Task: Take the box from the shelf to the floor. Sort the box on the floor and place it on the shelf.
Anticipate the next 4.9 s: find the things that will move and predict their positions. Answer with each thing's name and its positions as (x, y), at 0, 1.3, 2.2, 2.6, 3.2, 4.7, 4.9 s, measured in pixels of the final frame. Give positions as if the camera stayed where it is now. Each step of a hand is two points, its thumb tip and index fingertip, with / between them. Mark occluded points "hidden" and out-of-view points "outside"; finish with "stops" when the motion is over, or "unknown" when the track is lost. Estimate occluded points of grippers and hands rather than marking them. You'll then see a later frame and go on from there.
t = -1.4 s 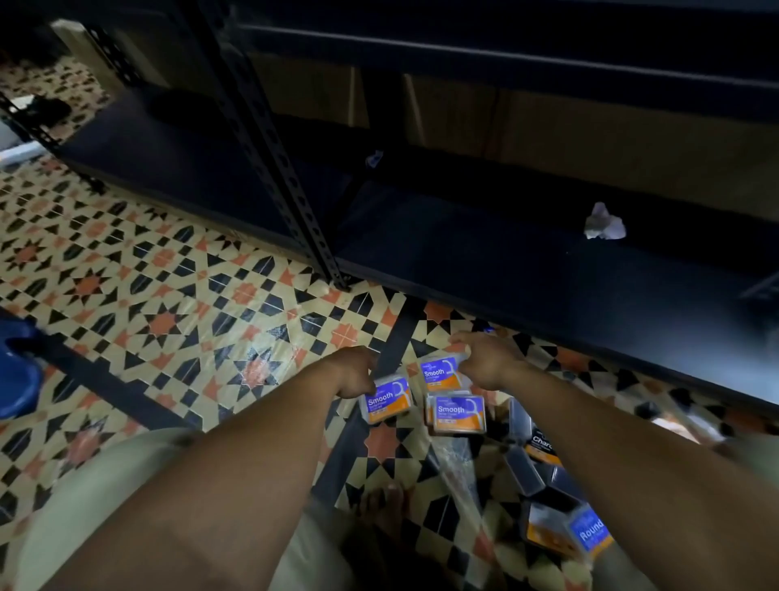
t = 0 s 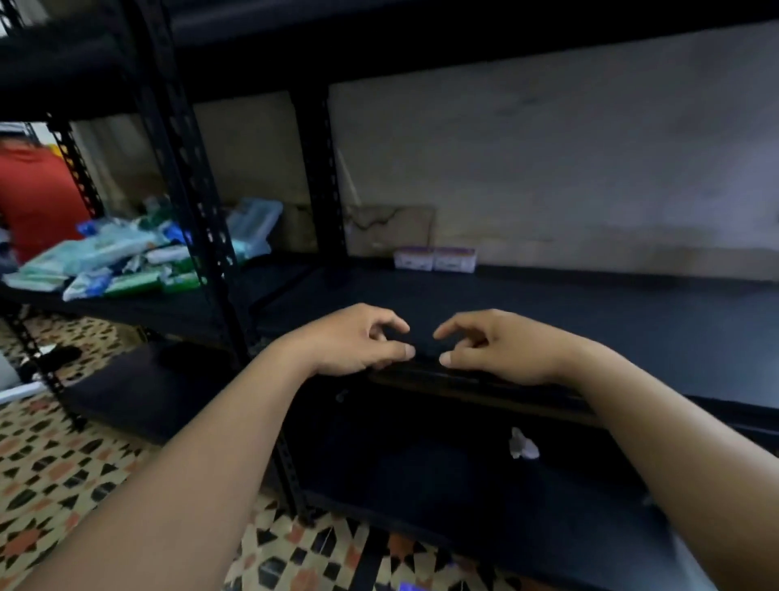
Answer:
purple Smooth floss box: (414, 258) (419, 257) (419, 259) (416, 284) (340, 441) outside outside
purple Smooth floss box: (455, 260) (453, 259) (458, 260) (473, 282) (464, 403) outside outside
left hand: (417, 350)/(412, 335) (409, 246)/(388, 252) (418, 276)/(413, 247) (417, 302)/(412, 270) (346, 459)/(335, 415) outside/(359, 569) outside/(396, 578)
right hand: (440, 360)/(434, 340) (459, 249)/(473, 258) (462, 273)/(461, 242) (480, 301)/(479, 263) (470, 447)/(471, 393) outside outside

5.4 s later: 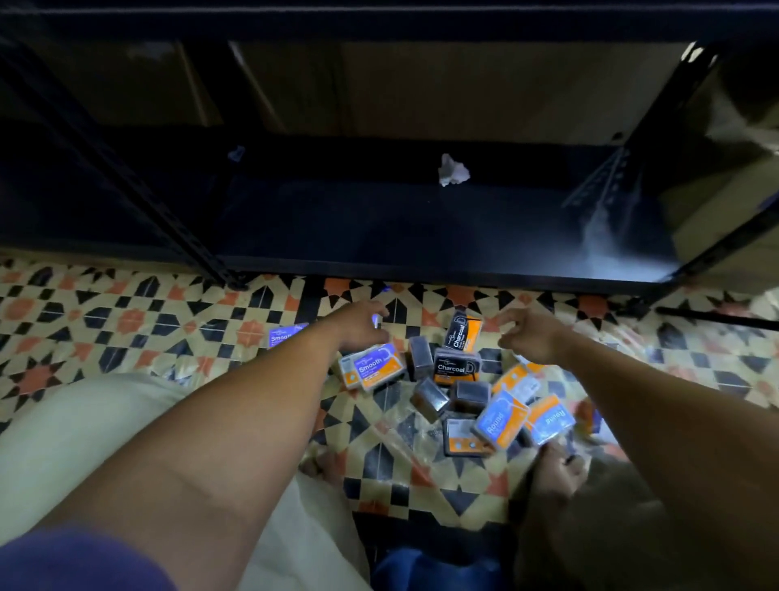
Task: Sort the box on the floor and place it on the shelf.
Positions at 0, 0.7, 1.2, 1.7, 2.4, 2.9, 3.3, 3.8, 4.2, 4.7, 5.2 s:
purple Smooth floss box: (377, 366) (382, 363) (377, 348) (369, 289) outside outside outside outside outside outside outside
black Charcoal floss box: (420, 357) (418, 348) (431, 343) (444, 284) outside outside outside outside outside outside outside
left hand: (389, 336)/(385, 312) (380, 391)/(367, 359) (378, 365)/(369, 337) (365, 308)/(360, 277) outside outside outside outside outside outside (362, 97)/(344, 49)
right hand: (500, 344)/(490, 333) (408, 367)/(407, 330) (439, 350)/(432, 320) (448, 295)/(446, 267) outside outside outside outside outside outside (488, 33)/(492, 10)

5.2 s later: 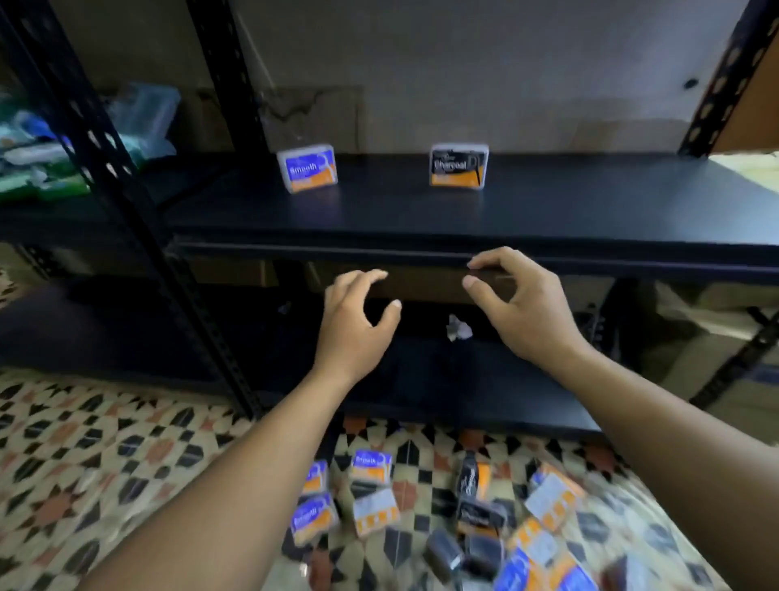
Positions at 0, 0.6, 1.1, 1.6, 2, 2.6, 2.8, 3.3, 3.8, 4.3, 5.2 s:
black Charcoal floss box: (481, 517) (481, 517) (479, 517) (478, 511) (484, 459) (484, 288) (492, 228) (512, 186) (508, 173) stops
black Charcoal floss box: (444, 552) (444, 552) (444, 552) (434, 526) (426, 483) (402, 305) (404, 235) (417, 190) (441, 176) (446, 175) (436, 176)
left hand: (395, 300)/(385, 273) (444, 477)/(437, 445) (439, 563)/(457, 515) (436, 534)/(424, 520) (427, 486)/(420, 473) (400, 320)/(405, 285) (399, 249)/(402, 205) (415, 194)/(419, 164) (460, 156)/(430, 144) (468, 177)/(434, 160) (462, 245)/(441, 212)
right hand: (469, 280)/(471, 269) (513, 484)/(515, 463) (498, 511)/(499, 495) (491, 519)/(496, 517) (493, 477)/(496, 455) (489, 309)/(496, 270) (496, 247)/(507, 203) (513, 198)/(533, 170) (508, 183)/(530, 160) (520, 186)/(525, 156) (525, 244)/(535, 225)

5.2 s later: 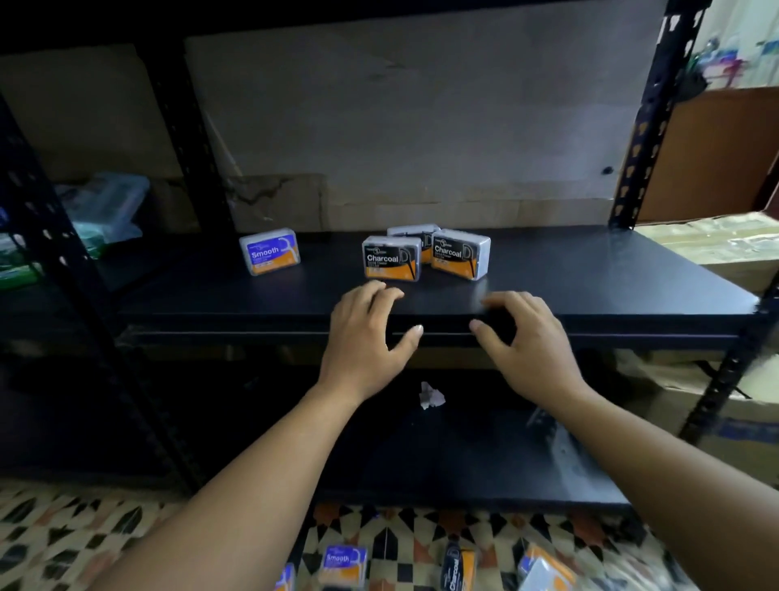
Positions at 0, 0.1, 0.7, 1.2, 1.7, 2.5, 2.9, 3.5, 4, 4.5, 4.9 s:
black Charcoal floss box: (458, 569) (458, 569) (458, 569) (458, 569) (459, 570) (455, 570) (448, 573) (451, 550) (452, 400) (455, 280) (462, 267)
blue Round floss box: (547, 578) (547, 578) (547, 578) (547, 578) (525, 582) outside outside (530, 565) (557, 419) (580, 275) (574, 253)
left hand: (417, 326)/(396, 295) (423, 357)/(406, 323) (483, 533)/(478, 475) outside/(464, 578) (463, 577)/(445, 553) outside/(445, 552) outside/(443, 554) (443, 575)/(452, 536) (453, 431)/(465, 369) (458, 300)/(459, 251) (459, 282)/(468, 242)
right hand: (475, 324)/(483, 305) (480, 356)/(483, 332) (544, 564)/(533, 522) outside/(534, 582) outside/(517, 575) outside/(543, 582) outside/(522, 589) (532, 581)/(530, 538) (557, 436)/(555, 390) (576, 284)/(582, 251) (574, 262)/(578, 234)

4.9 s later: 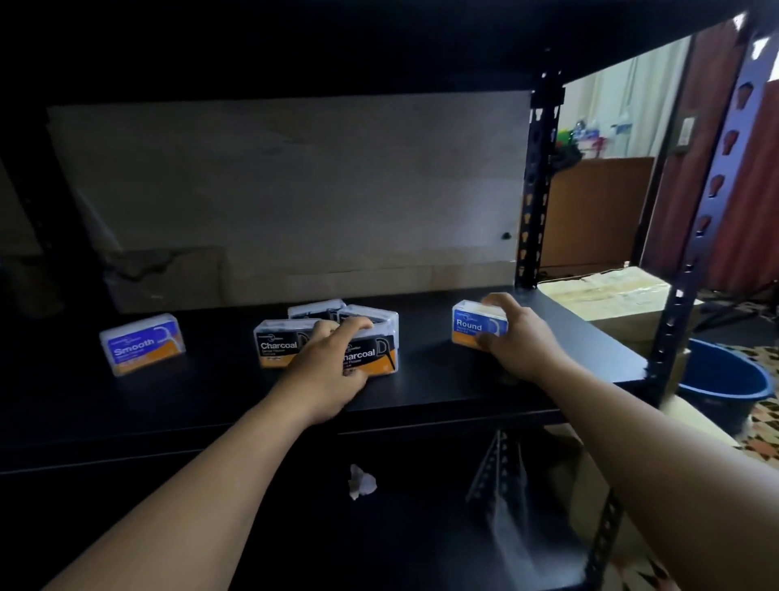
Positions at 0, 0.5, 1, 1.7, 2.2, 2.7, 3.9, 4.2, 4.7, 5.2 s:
blue Round floss box: (480, 325) (477, 309) stops
black Charcoal floss box: outside outside outside outside outside outside outside outside (330, 399) (329, 365)
blue Round floss box: outside outside outside outside outside outside outside outside (486, 359) (469, 338)
left hand: (364, 368)/(370, 322) (369, 354)/(371, 308) (381, 390)/(365, 347) outside outside outside outside outside/(382, 588) (324, 399)/(337, 352) (366, 362)/(339, 343)
right hand: (481, 334)/(482, 304) (471, 320)/(480, 285) (503, 373)/(524, 330) outside outside outside outside outside (491, 375)/(485, 312) (473, 346)/(468, 308)

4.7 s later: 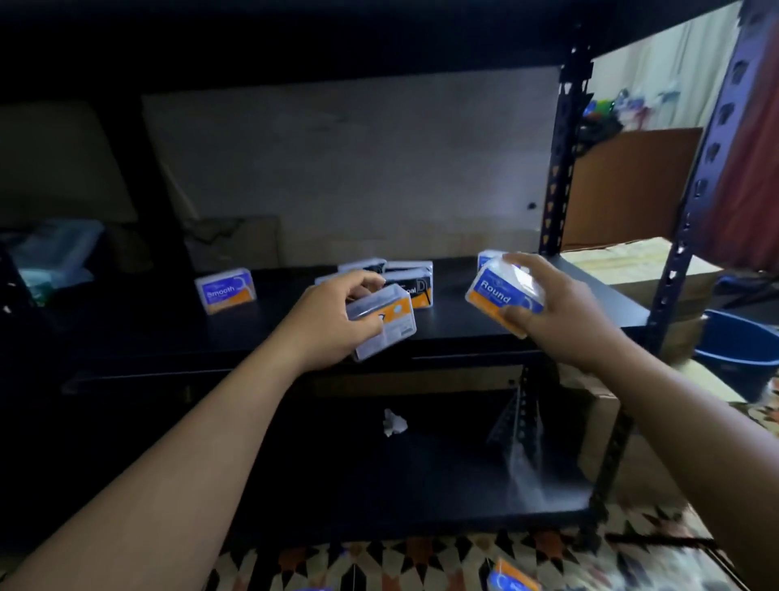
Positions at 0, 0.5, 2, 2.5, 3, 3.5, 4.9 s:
black Charcoal floss box: (382, 322) (377, 304) (380, 296) (380, 296) hidden hidden hidden
blue Round floss box: (504, 296) (492, 289) (494, 281) (494, 281) hidden hidden hidden
left hand: (378, 321)/(387, 287) (407, 301)/(385, 288) (465, 403)/(455, 383) (479, 519)/(473, 476) outside/(470, 577) outside outside
right hand: (508, 308)/(505, 259) (495, 296)/(492, 265) (519, 385)/(521, 367) (573, 555)/(562, 527) outside outside outside

